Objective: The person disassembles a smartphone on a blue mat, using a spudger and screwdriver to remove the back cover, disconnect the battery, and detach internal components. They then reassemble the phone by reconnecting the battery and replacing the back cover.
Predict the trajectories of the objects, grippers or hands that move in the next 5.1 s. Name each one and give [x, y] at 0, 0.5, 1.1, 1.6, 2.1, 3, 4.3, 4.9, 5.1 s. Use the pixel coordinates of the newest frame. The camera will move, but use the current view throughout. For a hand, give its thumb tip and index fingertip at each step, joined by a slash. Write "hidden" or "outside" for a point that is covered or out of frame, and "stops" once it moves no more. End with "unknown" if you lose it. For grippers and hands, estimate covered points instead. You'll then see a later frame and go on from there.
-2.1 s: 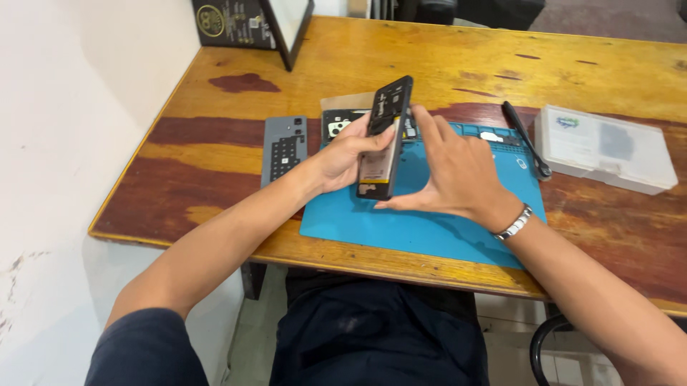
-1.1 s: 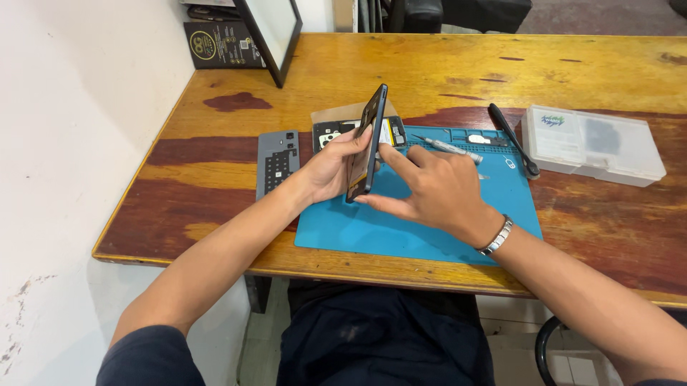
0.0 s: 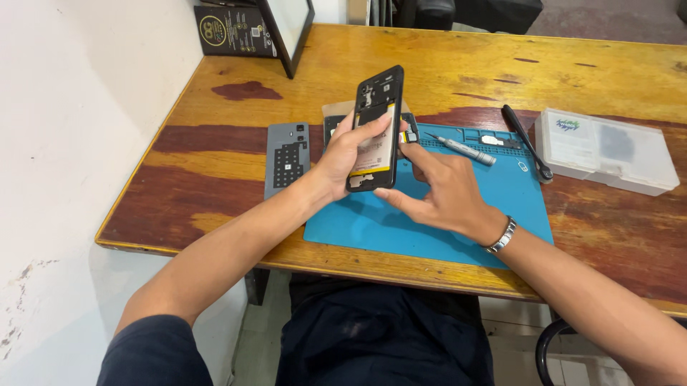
thin metal-tipped spudger: hidden [440, 174] [414, 187] hidden hidden [443, 182] [428, 166] stops
left hand: [385, 115]/[393, 111] [382, 110]/[395, 115] [384, 113]/[388, 111] [396, 121]/[401, 120] [396, 118]/[399, 123] [377, 110]/[381, 115] [398, 120]/[380, 92] [399, 124]/[381, 97] [400, 126]/[382, 99]
right hand: [380, 194]/[399, 153] [374, 188]/[395, 160] [375, 191]/[393, 192] [372, 201]/[400, 213] [374, 194]/[411, 205] [380, 173]/[411, 174] [406, 166]/[407, 158] [407, 171]/[409, 160] [407, 173]/[409, 163]

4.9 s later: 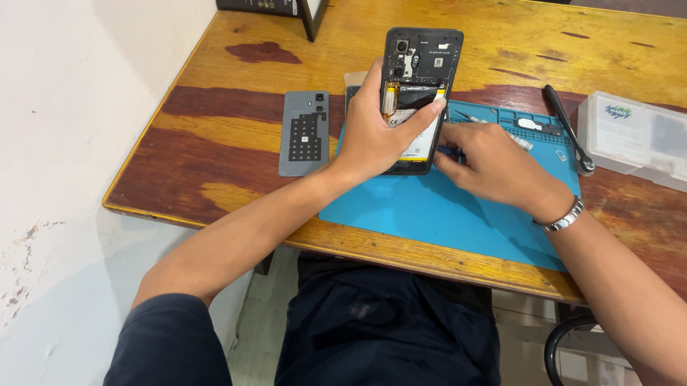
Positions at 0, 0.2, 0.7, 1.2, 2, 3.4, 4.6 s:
black smartphone with exposed battery: [416, 101] [418, 102] [420, 105] [396, 98] [406, 120] [398, 112] [407, 105]
thin metal-tipped spudger: [457, 155] [458, 157] [456, 161] [459, 143] [463, 162] [478, 158] [504, 152]
left hand: [439, 105]/[421, 72] [440, 107]/[421, 74] [441, 109]/[424, 76] [421, 85]/[410, 74] [411, 80]/[429, 113] [397, 74]/[421, 100] [414, 88]/[423, 94]
right hand: [437, 157]/[441, 146] [438, 159]/[440, 149] [435, 164]/[440, 157] [435, 146]/[445, 151] [423, 155]/[421, 180] [405, 170]/[429, 143] [422, 143]/[448, 116]

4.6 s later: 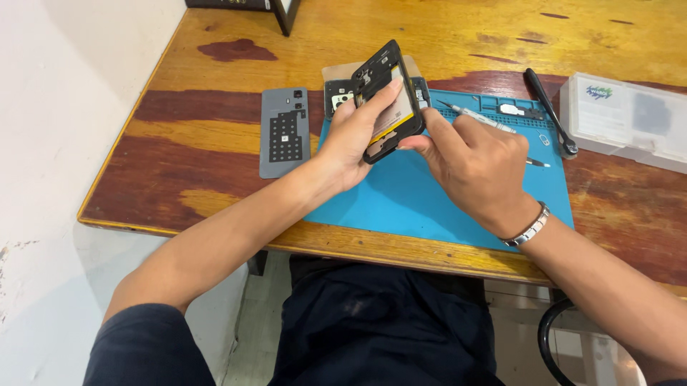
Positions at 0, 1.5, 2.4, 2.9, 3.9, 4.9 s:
black smartphone with exposed battery: [386, 103] [378, 97] [378, 95] [377, 95] [344, 101] [364, 69]
thin metal-tipped spudger: [485, 147] [456, 141] [444, 153] [437, 156] [413, 167] [424, 132]
left hand: [392, 84]/[402, 90] [381, 77]/[389, 85] [376, 72]/[389, 81] [376, 72]/[388, 79] [323, 56]/[351, 84] [376, 61]/[349, 54]
right hand: [403, 142]/[427, 113] [416, 124]/[404, 140] [405, 135]/[393, 151] [400, 141]/[391, 155] [384, 163]/[376, 167] [405, 130]/[391, 149]

